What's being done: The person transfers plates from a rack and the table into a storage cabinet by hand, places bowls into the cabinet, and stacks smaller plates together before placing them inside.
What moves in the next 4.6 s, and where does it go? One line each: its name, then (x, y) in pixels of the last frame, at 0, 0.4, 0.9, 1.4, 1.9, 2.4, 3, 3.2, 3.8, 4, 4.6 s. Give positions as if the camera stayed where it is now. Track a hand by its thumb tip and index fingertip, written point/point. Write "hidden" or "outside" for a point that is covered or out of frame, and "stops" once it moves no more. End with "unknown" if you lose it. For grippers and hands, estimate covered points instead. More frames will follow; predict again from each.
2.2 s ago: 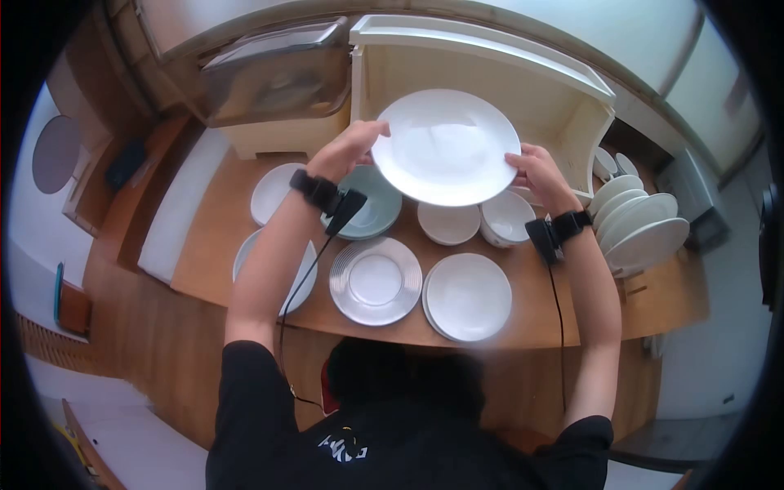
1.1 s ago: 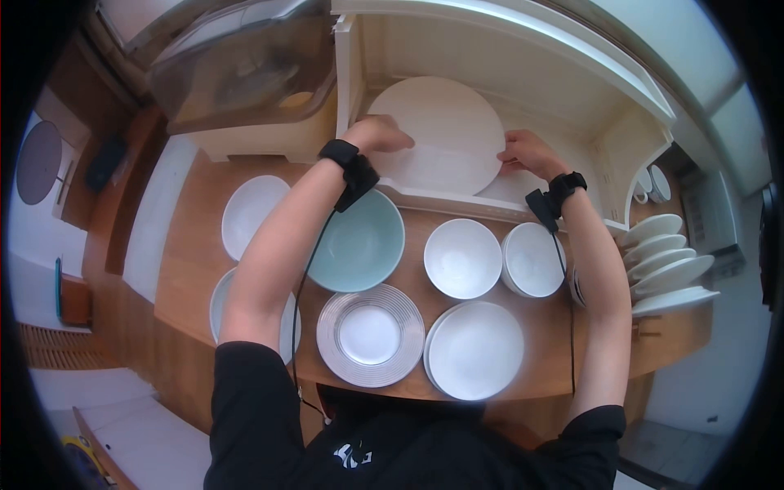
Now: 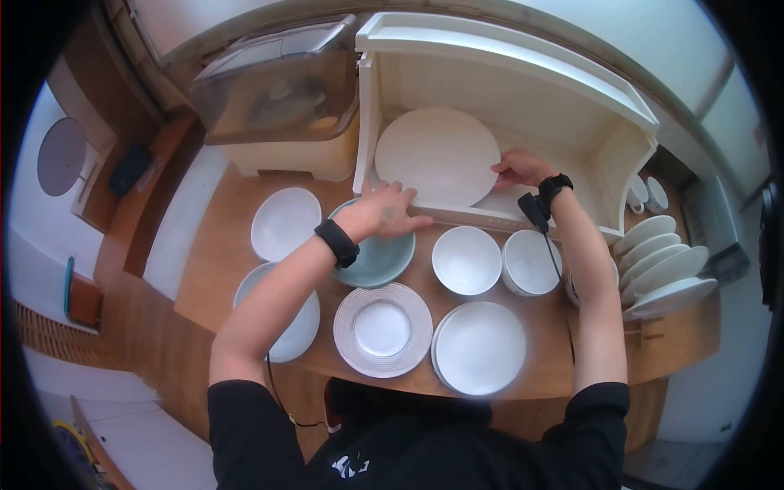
large wide-rimmed white plate: (670, 298) (670, 298) (670, 298) (670, 298) (670, 298) (665, 308) (676, 258) (593, 250) (463, 154) (458, 144) (445, 160)
left hand: (429, 223)/(410, 193) (434, 227)/(412, 193) (438, 231)/(413, 185) (435, 242)/(424, 195) (505, 382)/(501, 337) (510, 386)/(506, 341) (540, 324)/(541, 289) (524, 277)/(525, 275) (420, 120)/(416, 130) (421, 110)/(415, 122) (427, 142)/(408, 143)
right hand: (492, 165)/(489, 169) (489, 153)/(487, 161) (485, 168)/(489, 182) (531, 186)/(533, 171) (695, 296)/(702, 283) (688, 293)/(685, 286) (735, 255)/(736, 241) (663, 230)/(657, 219) (524, 158)/(515, 151) (515, 146)/(509, 139) (494, 160)/(494, 159)

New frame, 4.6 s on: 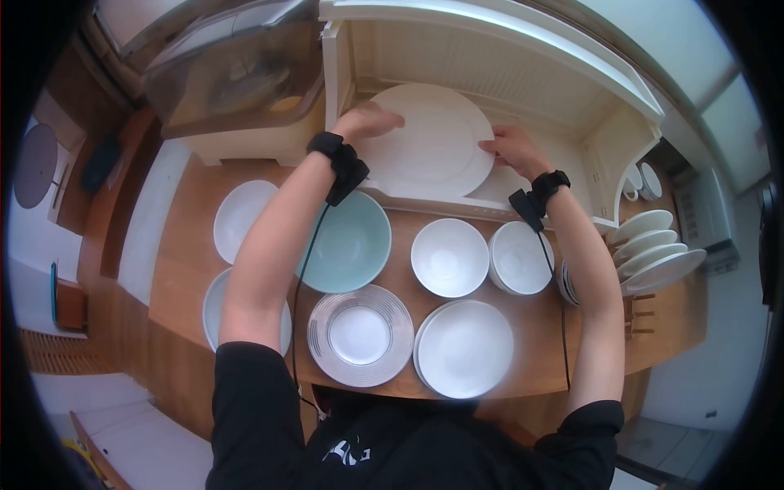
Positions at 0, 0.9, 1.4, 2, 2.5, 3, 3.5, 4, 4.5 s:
large white plate with thin edge line: (663, 272) (663, 272) (663, 272) (660, 282) (663, 282) (705, 255) (505, 195) (451, 127) (425, 128)
left hand: (404, 122)/(382, 123) (416, 162)/(393, 157) (402, 213)/(379, 190) (405, 214)/(382, 191) (414, 229)/(397, 195) (509, 304)/(503, 265) (419, 190)/(420, 209) (401, 124)/(397, 132) (410, 124)/(385, 118)
right hand: (481, 142)/(480, 140) (465, 149)/(480, 156) (510, 176)/(512, 155) (692, 265)/(693, 250) (693, 271)/(695, 259) (752, 273)/(763, 249) (591, 202)/(578, 209) (518, 130)/(508, 134) (481, 150)/(489, 153)

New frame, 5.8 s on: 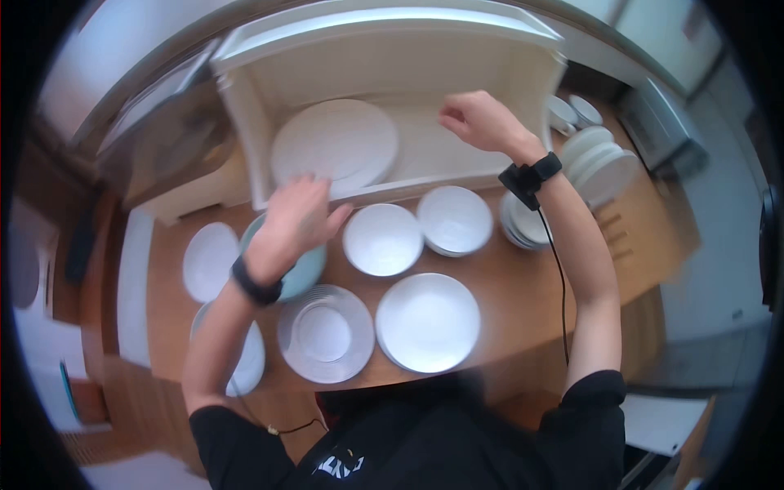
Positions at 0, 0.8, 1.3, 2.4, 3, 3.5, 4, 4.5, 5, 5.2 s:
medium white plate: (609, 178) (604, 189) (613, 123) (350, 131) (338, 140) (331, 146) stops
small white plate: (594, 159) (594, 159) (594, 159) (594, 159) (594, 159) (594, 159) (600, 167) (477, 117) (344, 124) (341, 126)
left hand: (343, 209)/(322, 191) (415, 423)/(416, 411) (454, 422)/(454, 415) (332, 380)/(321, 370) (329, 377)/(316, 368) (328, 376)/(313, 365) (328, 376)/(311, 364) (329, 375)/(310, 364) (253, 389)/(235, 374) (209, 407)/(189, 389)
right hand: (445, 119)/(453, 119) (625, 168)/(621, 159) (659, 125)/(656, 124) (376, 122)/(387, 137) (375, 146)/(400, 155) (610, 152)/(600, 136) (621, 145)/(620, 139) (525, 114)/(515, 111) (382, 118)/(380, 121) (376, 119)/(375, 123)

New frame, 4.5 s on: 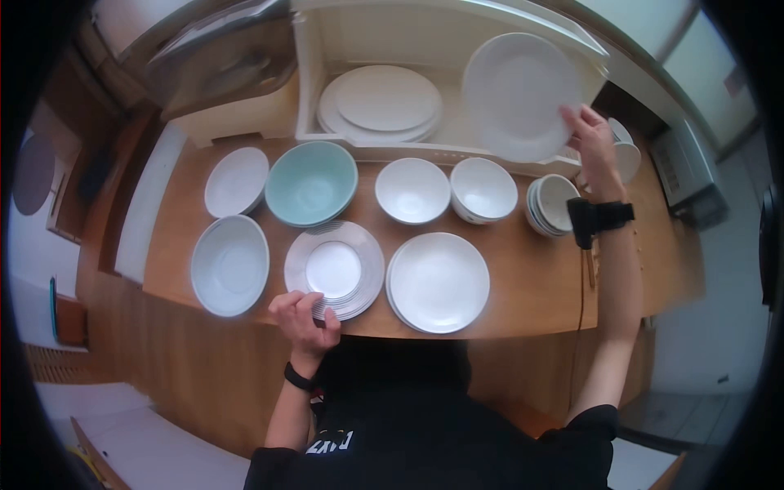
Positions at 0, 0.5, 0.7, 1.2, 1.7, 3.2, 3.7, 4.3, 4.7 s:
small white plate: (522, 97) (397, 85) (394, 86) (387, 93) (393, 100) (393, 100) hidden hidden hidden
small white plate: (624, 163) (624, 163) (624, 163) (624, 163) (610, 171) (394, 81) (386, 92) stops
left hand: (329, 310)/(313, 294) (251, 298)/(237, 276) (200, 303)/(184, 278) (322, 323)/(319, 308) (378, 301)/(385, 283) (377, 80)/(362, 92) (366, 95)/(354, 99) (373, 116)/(352, 96) (392, 239)/(391, 203)
right hand: (564, 104)/(555, 102) (433, 87)/(430, 91) (427, 88)/(424, 92) (423, 101)/(435, 113) (613, 146)/(610, 139) (428, 85)/(433, 94) (420, 96)/(433, 98) (434, 95)/(441, 84) (483, 246)/(484, 216)

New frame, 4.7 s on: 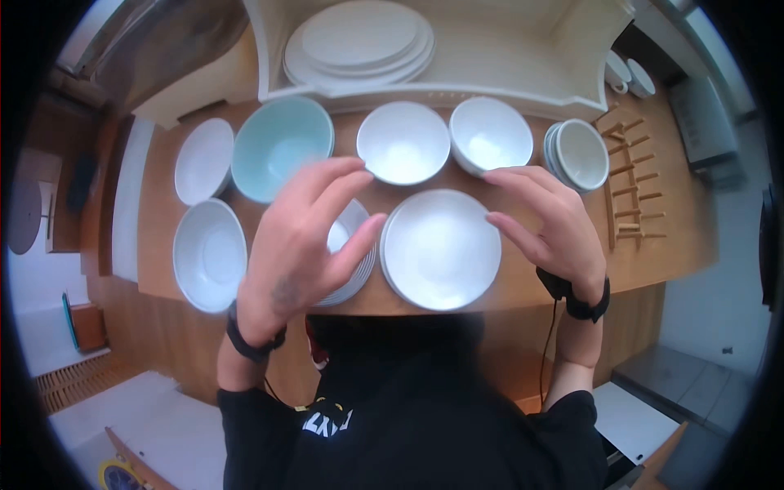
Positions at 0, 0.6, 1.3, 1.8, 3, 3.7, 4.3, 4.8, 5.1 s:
stack of white deep plates: (441, 250) (440, 250) (440, 253) (443, 254) (387, 15) (353, 28) stops
striped-rim plate: (345, 249) (320, 246) (326, 247) (329, 247) (332, 247) (336, 247) (363, 247) stops
wide pale gray bowl: (209, 255) (209, 255) (209, 255) (209, 255) (209, 255) (209, 255) (209, 255) (209, 255) (195, 264)
left hand: (370, 222)/(365, 175) (296, 269)/(263, 246) (299, 264)/(276, 254) (300, 262)/(274, 253) (296, 271)/(272, 246) (298, 269)/(275, 243) (330, 274)/(303, 253) (182, 300)/(182, 301) (183, 300)/(200, 299)
right hand: (493, 220)/(493, 180) (487, 263)/(495, 243) (480, 256)/(493, 243) (481, 247)/(493, 242) (414, 4)/(425, 2) (392, 14)/(407, 1) (464, 242)/(468, 234) (414, 278)/(423, 259) (426, 263)/(434, 254)

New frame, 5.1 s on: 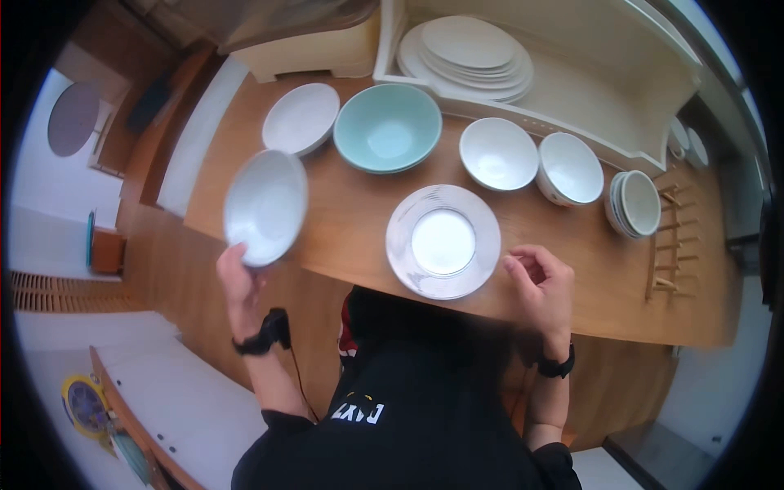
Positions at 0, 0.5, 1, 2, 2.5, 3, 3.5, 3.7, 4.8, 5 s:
wide pale gray bowl: (266, 208) (462, 229) (583, 79) (572, 88) stops
stack of white bowls with red pattern: (570, 169) (570, 169) (570, 169) (570, 169) (570, 169) (570, 169) (566, 165) (566, 165) (627, 117) (627, 118)
left hand: (239, 241)/(257, 246) (384, 224)/(399, 213) (339, 167)/(351, 182) (347, 158)/(353, 170) (370, 223)/(368, 236) (392, 238)/(383, 243) (284, 139)/(277, 152) (280, 136)/(277, 154) (276, 148)/(276, 156) (275, 144)/(277, 154)
right hand: (502, 262)/(509, 257) (523, 246)/(509, 261) (612, 98)/(609, 113) (634, 207)/(666, 182) (563, 205)/(602, 146) (556, 190)/(581, 142) (548, 197)/(583, 141) (548, 198)/(582, 140) (623, 127)/(636, 99) (624, 134)/(638, 100)

